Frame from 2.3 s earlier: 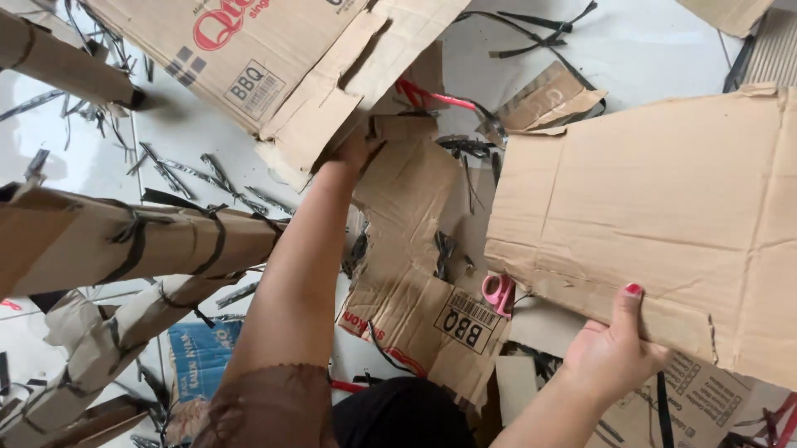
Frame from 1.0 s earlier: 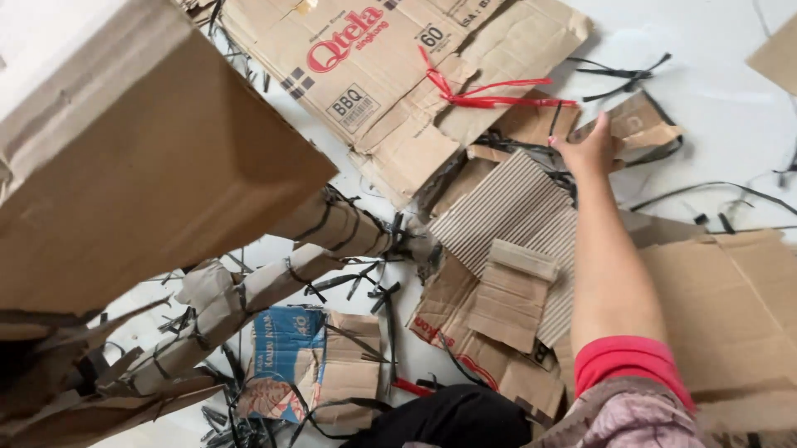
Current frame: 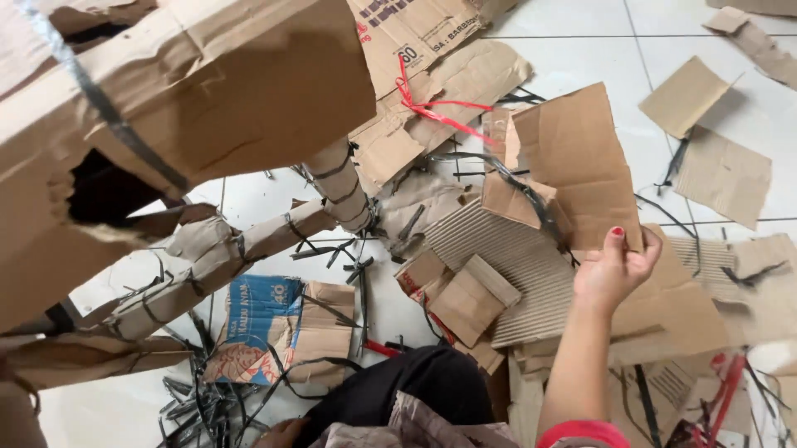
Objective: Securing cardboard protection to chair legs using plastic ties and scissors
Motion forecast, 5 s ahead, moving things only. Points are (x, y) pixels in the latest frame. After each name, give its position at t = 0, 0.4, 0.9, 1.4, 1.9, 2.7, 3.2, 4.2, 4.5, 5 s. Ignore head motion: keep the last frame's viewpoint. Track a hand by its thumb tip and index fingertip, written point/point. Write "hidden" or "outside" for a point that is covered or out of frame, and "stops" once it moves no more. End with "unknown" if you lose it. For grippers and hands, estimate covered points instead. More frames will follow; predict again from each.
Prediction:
cardboard-wrapped wooden chair: (162, 137) (162, 137) (174, 119) (200, 116) (190, 124) outside (29, 177) (122, 111) (99, 133) (73, 152)
brown creased cardboard rectangle: (579, 168) (421, 245) (297, 406) stops
left hand: (311, 444)/(311, 417) (273, 446)/(279, 413) (104, 381)/(4, 380) (77, 359)/outside outside (147, 387)/(113, 388) (64, 395)/(49, 389) outside outside outside
right hand: (617, 229)/(641, 228) (485, 292)/(497, 306) (340, 222)/(386, 182) (310, 202)/(329, 156) (204, 417)/(239, 360) outside (245, 103)/(287, 62) (284, 208)/(307, 185) (256, 254)/(283, 217) (214, 324)/(238, 265)

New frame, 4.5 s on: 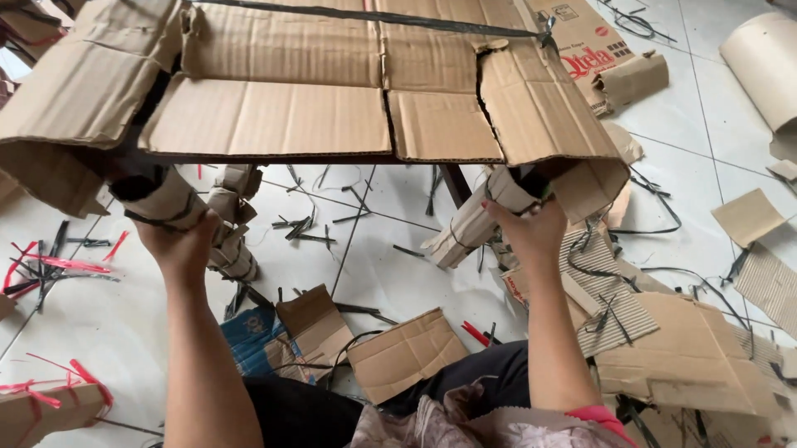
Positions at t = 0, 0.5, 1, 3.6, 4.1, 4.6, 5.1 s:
cardboard-wrapped wooden chair: (311, 93) (283, 100) (291, 130) (274, 115) stops
beige foldable cardboard piece: (747, 218) (747, 218) (747, 218) (771, 226) outside (521, 358) (463, 324)
left hand: (210, 211)/(159, 195) (165, 222)/(96, 211) (152, 195)/(109, 181) (587, 351)/(578, 352) (570, 322)/(574, 310) (470, 328)/(480, 292) (429, 301)/(434, 284)
right hand: (486, 204)/(511, 185) (441, 244)/(458, 210) (373, 299)/(376, 277) (679, 254)/(732, 248) (737, 346)/(758, 343) (574, 435)/(529, 396) (456, 336)/(455, 320)

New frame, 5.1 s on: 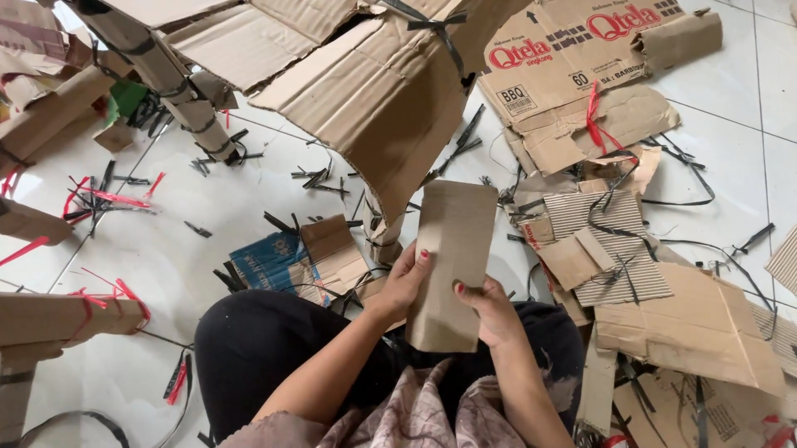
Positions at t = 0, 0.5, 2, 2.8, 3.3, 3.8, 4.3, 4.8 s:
beige foldable cardboard piece: (451, 265) (440, 223) (482, 225) (439, 135) (428, 123) (411, 133) (428, 132) (416, 169)
blue printed cardboard piece: (299, 261) (299, 261) (255, 188) (296, 335) (336, 367) (376, 400) (478, 348) (539, 240)
left hand: (425, 248)/(433, 235) (454, 254)/(429, 221) (194, 179)/(190, 177) (249, 433)/(238, 446) unknown
right hand: (450, 283)/(451, 270) (430, 252)/(435, 243) (456, 236)/(469, 232) (445, 130)/(421, 135) (393, 150)/(446, 158) (378, 179)/(389, 182) (394, 187)/(384, 184) (471, 255)/(463, 235)

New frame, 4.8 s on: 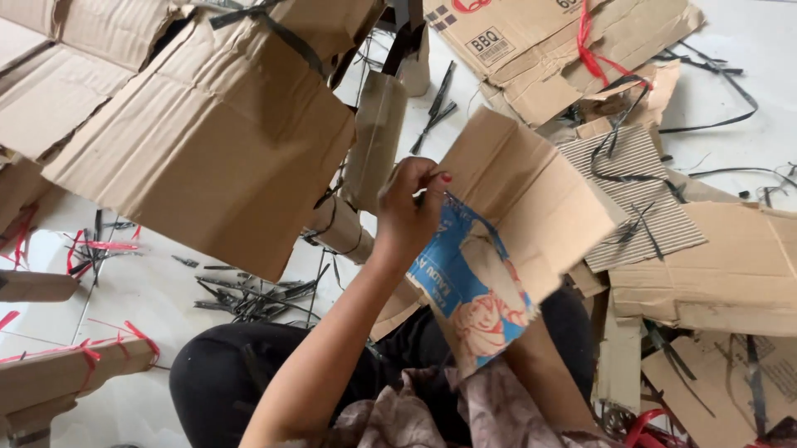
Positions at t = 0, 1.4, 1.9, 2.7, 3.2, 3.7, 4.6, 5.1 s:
cardboard-wrapped wooden chair: (174, 112) (194, 112) (243, 81) (227, 68) stops
blue printed cardboard piece: (504, 236) hidden hidden (432, 182) (426, 257) (355, 245) (321, 177) (353, 159)
left hand: (441, 174)/(435, 175) (367, 309)/(365, 305) (303, 264)/(280, 255) (347, 214)/(309, 204) (390, 217)/(383, 207) (323, 263)/(326, 259) (343, 235)/(330, 221) (294, 168)/(314, 171)
right hand: (448, 254)/(436, 233) outside (500, 23)/(508, 16) (482, 205)/(472, 198) (479, 236)/(486, 247) (381, 212)/(383, 213) (301, 212)/(306, 156) (331, 179)/(329, 168)

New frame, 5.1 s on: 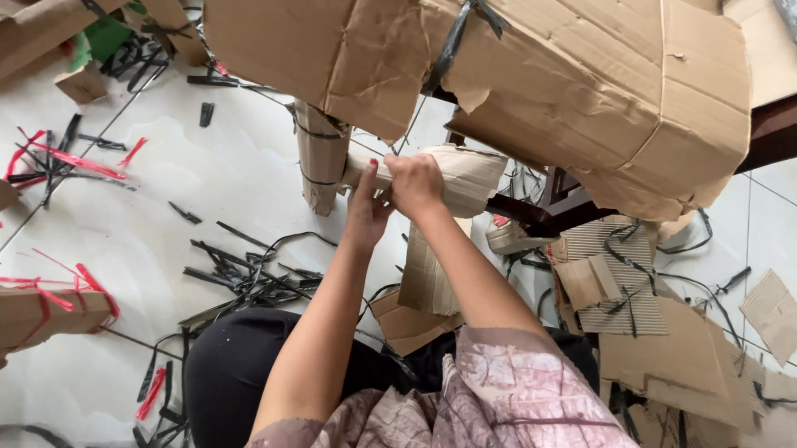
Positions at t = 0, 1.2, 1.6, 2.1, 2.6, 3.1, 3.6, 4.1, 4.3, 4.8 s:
blue printed cardboard piece: (442, 178) (425, 175) (434, 190) stops
long black plastic tie: hidden hidden hidden hidden (319, 246) (440, 253) (449, 225) (465, 253) (465, 255) (473, 260)
short black plastic tie: hidden (508, 263) (458, 289) (413, 303) hidden hidden hidden hidden hidden hidden
ribbed corrugated cardboard sheet: (616, 274) (616, 274) (616, 274) (616, 274) (616, 274) (616, 274) (616, 274) (653, 269) (663, 278) (687, 300)
torn cardboard with BBQ print: hidden hidden hidden hidden hidden hidden hidden (611, 289) (697, 280) (750, 362)
small folded cardboard scrap: (588, 281) (588, 281) (588, 281) (588, 281) (588, 281) (588, 281) (588, 281) (639, 267) hidden hidden
left hand: (376, 165)/(374, 170) (366, 158)/(361, 148) (371, 202)/(365, 229) (391, 271)/(400, 269) (318, 256)/(329, 258) (437, 249)/(443, 259) (354, 208)/(364, 203) (390, 239)/(409, 234) (390, 239)/(411, 237) (400, 247)/(419, 244)
right hand: (389, 184)/(394, 174) (500, 270)/(510, 272) (515, 317)/(503, 322) (456, 328)/(448, 325) (342, 307)/(341, 292) (448, 283)/(446, 275) (549, 326)/(541, 308) (615, 307)/(637, 288) (689, 334)/(707, 311) (743, 415)/outside

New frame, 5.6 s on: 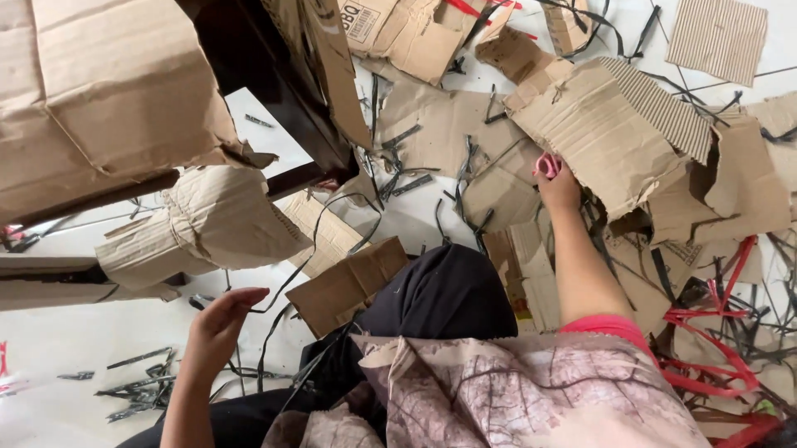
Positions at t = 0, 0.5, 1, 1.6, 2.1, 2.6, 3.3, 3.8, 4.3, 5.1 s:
pink-handled scissors: (548, 165) (431, 229) (236, 333) (264, 289) (348, 233) (329, 266) (290, 333) outside outside outside
long black plastic tie: (305, 255) (298, 260) (204, 316) (230, 318) (248, 293) (332, 285) outside outside outside outside
left hand: (247, 307)/(260, 291) (274, 327)/(283, 304) (223, 322)/(217, 301) (191, 316)/(191, 286) (114, 346)/(110, 315) (161, 348)/(172, 322) (137, 380)/(166, 373) outside outside outside
right hand: (539, 173)/(555, 160) (449, 261)/(444, 258) (307, 362)/(288, 320) (261, 318)/(269, 312) (376, 235)/(383, 241) unknown

